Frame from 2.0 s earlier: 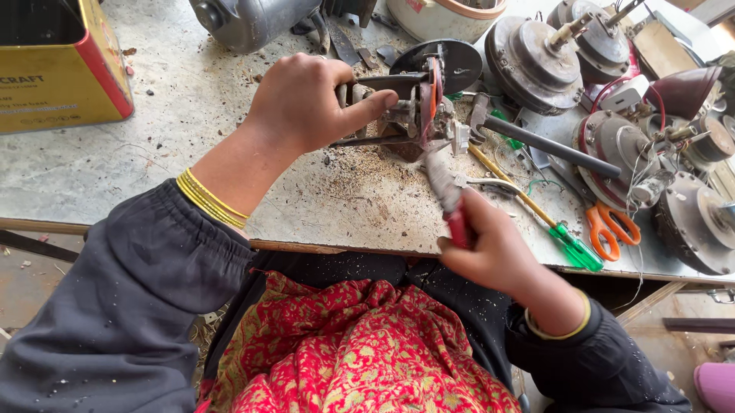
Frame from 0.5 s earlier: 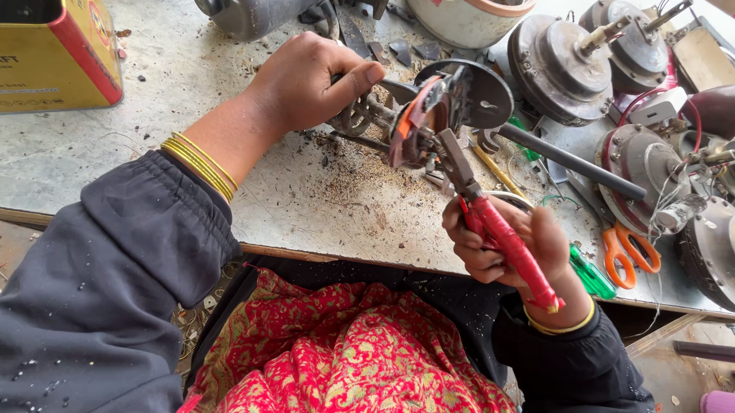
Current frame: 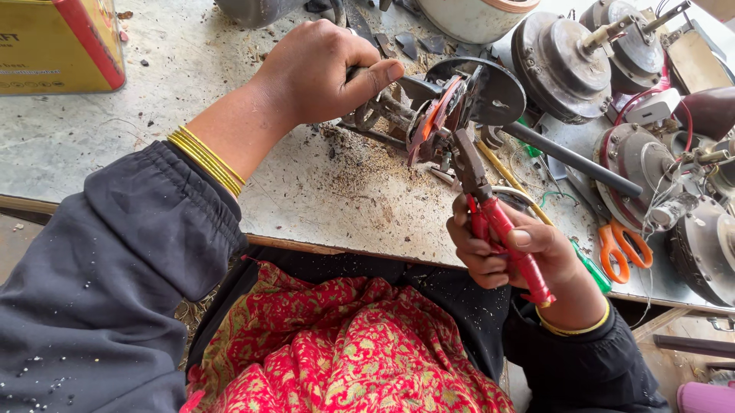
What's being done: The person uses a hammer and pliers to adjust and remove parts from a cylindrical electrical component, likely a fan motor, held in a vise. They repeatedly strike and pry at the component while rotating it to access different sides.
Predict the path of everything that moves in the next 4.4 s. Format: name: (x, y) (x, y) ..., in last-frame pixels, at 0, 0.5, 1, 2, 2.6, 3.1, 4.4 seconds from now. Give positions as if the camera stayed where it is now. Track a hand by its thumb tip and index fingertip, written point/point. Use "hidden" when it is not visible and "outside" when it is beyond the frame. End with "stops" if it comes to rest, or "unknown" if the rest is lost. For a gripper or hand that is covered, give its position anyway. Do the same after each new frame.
coiled heating element assembly with round black plate: (427, 112) (434, 109) (432, 111) (442, 109) (426, 123) (426, 123) (432, 128)
red-handled pliers: (487, 209) (484, 203) (491, 189) (510, 162) (565, 173) (512, 217) (491, 222)
left hand: (400, 73)/(362, 84) (406, 75)/(360, 86) (405, 74)/(358, 87) (392, 76)/(356, 105) (387, 79)/(342, 107) (390, 77)/(351, 100) (389, 86)/(365, 95)
right hand: (524, 238)/(465, 219) (487, 240)/(454, 207) (472, 231)/(474, 211) (519, 172)/(525, 153) (557, 219)/(538, 169) (535, 246)/(482, 215) (499, 253)/(458, 235)

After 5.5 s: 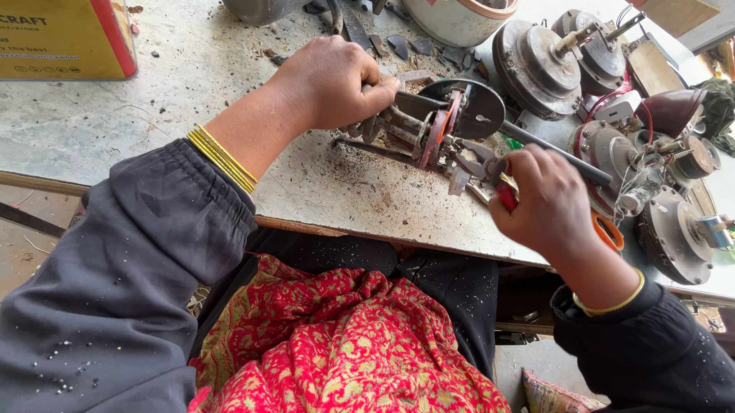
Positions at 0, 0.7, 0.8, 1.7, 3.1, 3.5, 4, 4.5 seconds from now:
coiled heating element assembly with round black plate: (431, 126) (430, 116) (432, 115) (462, 114) (402, 107) (500, 66) (461, 75) (461, 64)
red-handled pliers: (496, 176) (514, 131) (517, 126) (542, 144) (517, 171) (564, 140) (540, 141) (602, 136)
left hand: (391, 84)/(356, 105) (393, 78)/(354, 97) (392, 77)/(351, 97) (410, 97)/(397, 84) (375, 40)/(363, 109) (421, 105)/(424, 47) (411, 147)/(432, 88) (405, 136)/(414, 97)
right hand: (499, 189)/(509, 165) (539, 125)/(545, 114) (544, 116)/(549, 109) (547, 164)/(564, 154) (543, 170)/(559, 158) (558, 176)/(579, 163) (546, 171)/(565, 152) (601, 156)/(620, 153)

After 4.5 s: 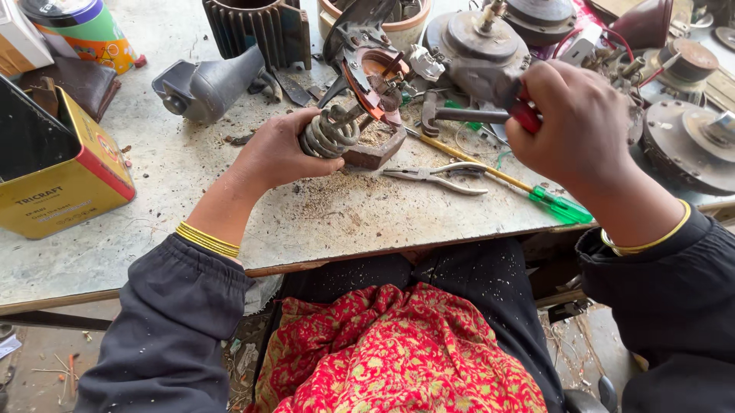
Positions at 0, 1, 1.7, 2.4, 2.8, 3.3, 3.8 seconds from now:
coiled heating element assembly with round black plate: (361, 89) (368, 106) (374, 107) (378, 116) (381, 120) (390, 110) (370, 116)
red-handled pliers: (509, 95) (443, 159) (462, 138) (466, 151) stops
left hand: (340, 166)/(337, 131) (339, 173)/(335, 134) (340, 174)/(335, 145) (344, 177)/(335, 145) (344, 179)/(334, 143) (359, 171)/(334, 121) (335, 156)/(318, 116)
right hand: (518, 113)/(531, 104) (464, 188)/(445, 155) (471, 155)/(487, 142) (474, 117)/(473, 99) (413, 124)/(415, 110) (484, 88)/(482, 79) (484, 154)/(468, 137)

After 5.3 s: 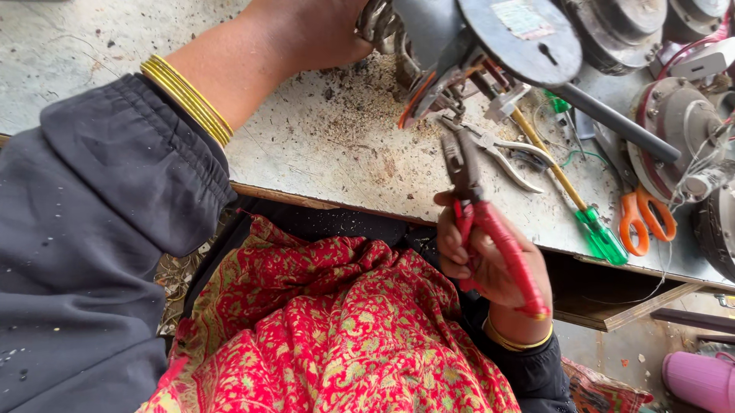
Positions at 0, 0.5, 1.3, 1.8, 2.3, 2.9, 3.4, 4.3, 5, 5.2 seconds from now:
coiled heating element assembly with round black plate: (465, 48) (462, 47) (456, 44) (458, 35) (459, 56) (464, 73) (478, 34) (474, 38) (496, 23) (500, 24)
red-handled pliers: (475, 209) (491, 189) (478, 181) (480, 181) (447, 208) (461, 214) (512, 189) (576, 83) (613, 66) (615, 62)
right hand: (485, 234)/(443, 195) (576, 202)/(459, 184) (527, 203)/(454, 185) (562, 191)/(457, 184) (490, 267)/(414, 203) (487, 272)/(449, 235) (510, 235)/(498, 180) (638, 85)/(631, 75) (651, 95)/(649, 71) (669, 83)/(662, 59)

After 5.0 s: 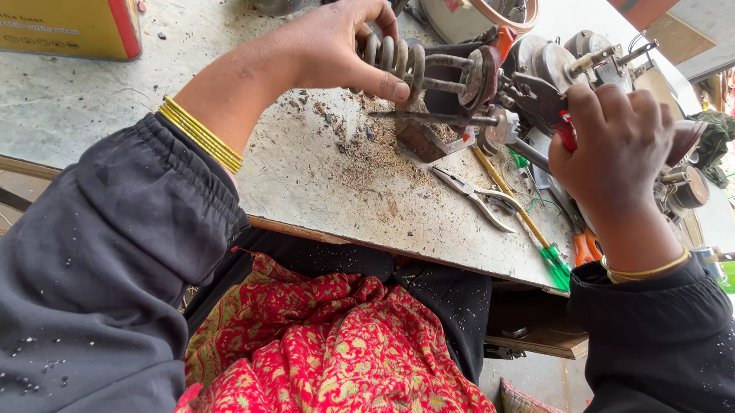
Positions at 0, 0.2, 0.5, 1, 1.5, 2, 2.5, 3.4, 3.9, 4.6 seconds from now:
coiled heating element assembly with round black plate: (462, 80) (465, 81) (466, 77) (468, 77) (482, 62) (450, 77) (438, 58) (418, 71) (414, 65) (413, 57)
red-handled pliers: (554, 112) (554, 109) (566, 108) (545, 130) (571, 153) (517, 151) (517, 165) stops
left hand: (402, 98)/(392, 39) (415, 72)/(388, 40) outside/(392, 39) outside/(372, 48) (407, 38)/(396, 33) (385, 21)/(371, 63) (358, 1)/(358, 57) (359, 15)/(351, 70) (358, 17)/(349, 72) (367, 13)/(352, 73)
right hand: (585, 134)/(581, 116) (596, 125)/(589, 107) (600, 122)/(592, 106) (550, 143)/(560, 122) (569, 156)/(575, 126) (520, 176)/(522, 153) (504, 132)/(516, 120) (460, 110)/(472, 98) (469, 108)/(474, 90) (473, 114)/(476, 92)

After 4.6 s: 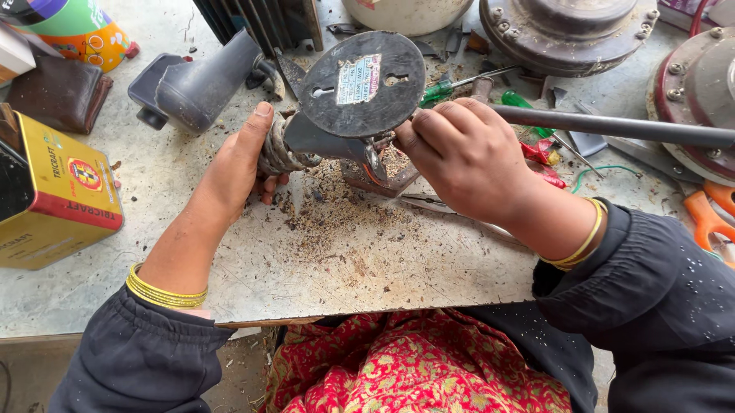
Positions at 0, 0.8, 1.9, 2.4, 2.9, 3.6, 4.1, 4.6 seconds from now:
coiled heating element assembly with round black plate: (339, 109) (343, 102) (353, 123) (351, 107) (359, 106) (387, 125) (370, 132) (331, 193)
left hand: (260, 106)/(288, 155) (264, 101)/(292, 152) (296, 116)/(308, 164) (297, 100)/(313, 144) (299, 105)/(315, 150) (293, 116)/(313, 146) (288, 110)/(312, 131) (270, 119)/(291, 119)
right hand: (410, 149)/(400, 125) (416, 121)/(417, 113) (685, 315)/(684, 298) (586, 300)/(594, 302) (564, 261)/(567, 235) (560, 167)/(562, 162) (472, 42)/(469, 22) (414, 170)/(416, 157)

